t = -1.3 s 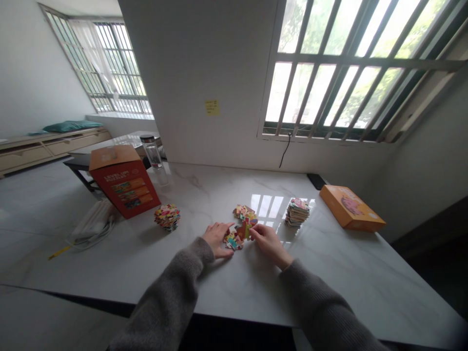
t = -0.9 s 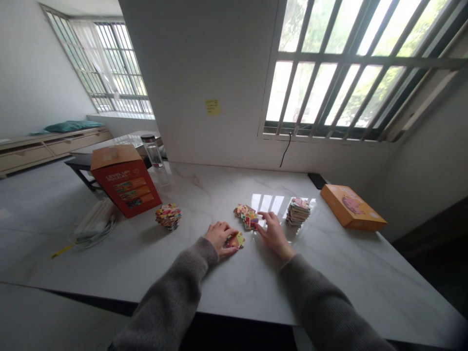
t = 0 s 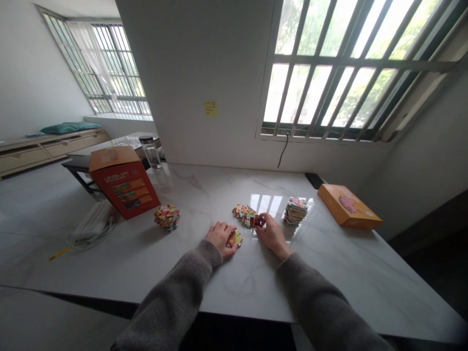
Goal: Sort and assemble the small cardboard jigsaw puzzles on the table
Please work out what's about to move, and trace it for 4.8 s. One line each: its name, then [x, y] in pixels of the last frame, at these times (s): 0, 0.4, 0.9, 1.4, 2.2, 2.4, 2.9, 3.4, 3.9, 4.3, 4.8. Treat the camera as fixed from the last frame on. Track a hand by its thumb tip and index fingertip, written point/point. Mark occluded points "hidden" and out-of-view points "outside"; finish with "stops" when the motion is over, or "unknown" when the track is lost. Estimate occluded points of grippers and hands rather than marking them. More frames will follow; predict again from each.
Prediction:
small stack of colorful puzzle pieces: [234, 243] [234, 243] [234, 243] [231, 239] [222, 235] [221, 240] [217, 235] [225, 242] [225, 245] [181, 218] [162, 214]
dark red puzzle piece: [258, 221] [254, 220] [231, 237] [230, 236] hidden hidden hidden hidden hidden hidden hidden
left hand: [236, 246]/[236, 230] [230, 250]/[234, 233] [231, 245]/[229, 233] [230, 248]/[233, 227] [216, 246]/[218, 236] [214, 250]/[215, 240] [211, 243]/[210, 235] [222, 253]/[219, 243] [226, 254]/[228, 240] [184, 224]/[179, 220] [164, 215]/[158, 214]
right hand: [259, 226]/[259, 219] [258, 222]/[258, 219] [235, 243]/[236, 234] [237, 237]/[240, 237] [238, 236]/[233, 226] [240, 235]/[235, 231] [230, 240]/[234, 235] [229, 233]/[230, 232] [226, 236]/[225, 235] [234, 232]/[232, 222] [246, 224]/[243, 215]

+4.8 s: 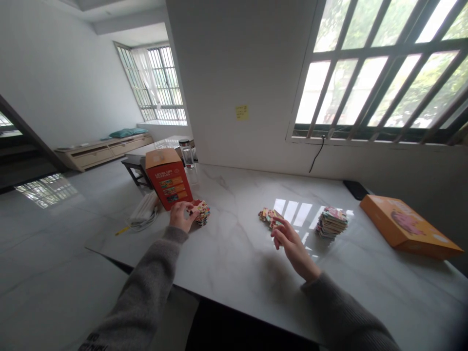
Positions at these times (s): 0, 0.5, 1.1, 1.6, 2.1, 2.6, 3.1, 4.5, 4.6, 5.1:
pink and purple puzzle piece: [287, 237] [285, 237] [282, 234] [281, 228] [339, 210] [338, 212] [336, 211] hidden hidden hidden
mint green puzzle piece: [282, 226] [282, 226] [282, 226] [282, 226] [282, 226] [282, 226] [284, 228] [337, 212] stops
left hand: [197, 210]/[192, 209] [233, 228]/[235, 224] [280, 236]/[278, 236] [282, 232]/[273, 231] [280, 231]/[276, 231] [275, 228]/[273, 227] [270, 224]/[269, 224] [270, 228]/[271, 223] [271, 225]/[270, 218] [272, 220]/[266, 223]
right hand: [275, 229]/[272, 219] [289, 240]/[287, 228] [287, 240]/[281, 232] [283, 239]/[283, 230] [345, 216]/[344, 211] [345, 219]/[343, 211] [288, 235]/[283, 228] [278, 233]/[278, 222] [278, 234]/[279, 221] [283, 233]/[281, 220]

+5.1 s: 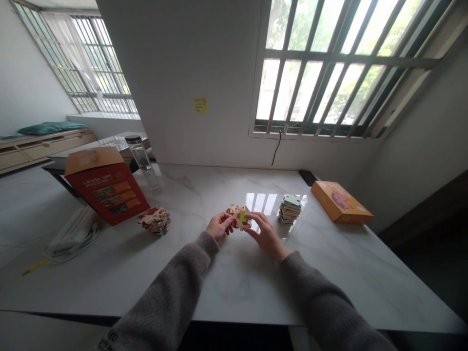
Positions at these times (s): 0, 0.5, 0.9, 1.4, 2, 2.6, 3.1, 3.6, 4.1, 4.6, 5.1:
lime green patterned puzzle piece: [244, 219] [246, 226] [243, 225] [239, 228] [242, 227] [238, 233] [239, 236] [242, 237] [239, 232] [138, 210] [147, 212]
pale pink puzzle piece: [235, 220] [226, 216] [231, 231] [233, 233] hidden hidden hidden hidden hidden hidden hidden
left hand: [236, 216]/[232, 221] [226, 211]/[223, 213] [234, 222]/[232, 221] [235, 221]/[233, 223] [239, 240]/[238, 223] [232, 243]/[235, 228] [235, 247]/[237, 228] [235, 248]/[239, 234] [232, 243]/[233, 237] [139, 218]/[135, 215] [146, 218]/[142, 213]
right hand: [247, 228]/[245, 216] [251, 235]/[249, 221] [249, 234]/[246, 224] [243, 240]/[239, 235] [248, 237]/[244, 232] [242, 243]/[239, 240] [245, 246]/[238, 231] [242, 240]/[245, 237] [245, 230]/[244, 227] [245, 230]/[241, 227] [252, 224]/[249, 219]

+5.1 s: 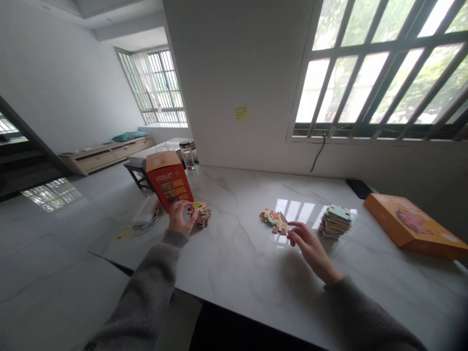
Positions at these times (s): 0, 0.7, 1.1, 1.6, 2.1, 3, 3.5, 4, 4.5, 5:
loose pile of colorful puzzle pieces: [274, 220] [277, 221] [278, 227] [275, 233] [268, 224] stops
brown puzzle piece with yellow stripe: hidden hidden hidden hidden [251, 232] [270, 259] [272, 262] [271, 262] hidden hidden
red and pink puzzle piece: hidden hidden hidden hidden hidden [277, 232] [278, 233] [281, 242] [270, 257] [271, 260]
left hand: [195, 211]/[192, 206] [271, 224]/[280, 215] [270, 234]/[277, 228] [279, 240]/[279, 225] [247, 235]/[249, 227] [259, 266]/[263, 246] [264, 271]/[263, 259] [265, 269]/[264, 258] [261, 266]/[263, 250] [263, 266]/[262, 252]
right hand: [291, 231]/[287, 225] [283, 231]/[280, 223] [290, 229]/[292, 235] [289, 228]/[295, 232] [280, 243]/[275, 235] [273, 252]/[276, 252] [287, 242]/[277, 232] [284, 250]/[281, 240] [273, 270]/[273, 258] [267, 243]/[267, 235]

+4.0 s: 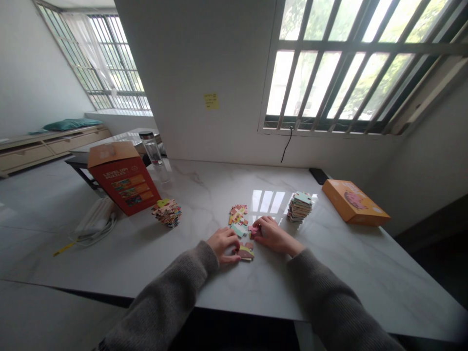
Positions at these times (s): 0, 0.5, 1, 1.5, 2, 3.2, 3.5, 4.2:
red and pink puzzle piece: [254, 231] [243, 247] [244, 250] [244, 250] hidden hidden hidden hidden
mint green edge puzzle piece: [238, 230] [238, 230] [237, 229] [249, 236] [244, 251] [245, 251] [245, 251] hidden
yellow and white puzzle piece: hidden hidden hidden [238, 225] [238, 225] [248, 215] [243, 221] [247, 250]
left hand: [239, 259]/[238, 249] [235, 258]/[237, 242] [236, 257]/[236, 243] [231, 238]/[231, 237] [238, 261]/[242, 245] [234, 232]/[234, 223] [243, 234]/[239, 215] [241, 261]/[242, 248]
right hand: [257, 238]/[254, 229] [246, 259]/[246, 248] [241, 234]/[240, 227] [249, 244]/[245, 232] [247, 249]/[245, 243] [253, 215]/[256, 218] [248, 222]/[253, 228] [254, 223]/[251, 217]

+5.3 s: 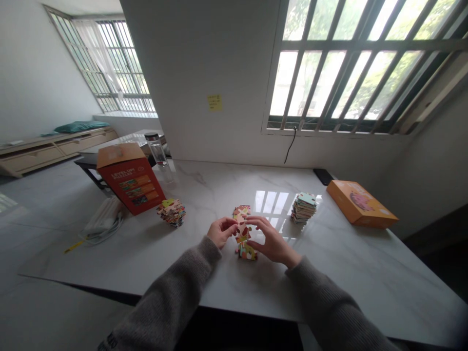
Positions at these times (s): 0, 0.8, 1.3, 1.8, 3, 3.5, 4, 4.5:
red and cream puzzle piece: [243, 232] [245, 248] [248, 249] [248, 249] hidden hidden hidden hidden
peach and red puzzle piece: hidden [238, 220] [238, 219] [245, 221] [248, 249] [248, 249] hidden hidden
pale yellow and peach puzzle piece: hidden hidden hidden hidden [237, 215] [237, 214] [249, 249] [250, 250]
left hand: [240, 226]/[237, 225] [225, 217]/[228, 216] [236, 225]/[238, 223] [243, 226]/[240, 220] [240, 238]/[241, 232] [237, 218]/[234, 212] [242, 257]/[246, 250] [235, 220]/[235, 214]
right hand: [248, 241]/[244, 225] [254, 260]/[250, 253] [256, 240]/[251, 232] [255, 221]/[253, 213] [264, 223]/[259, 220] stops

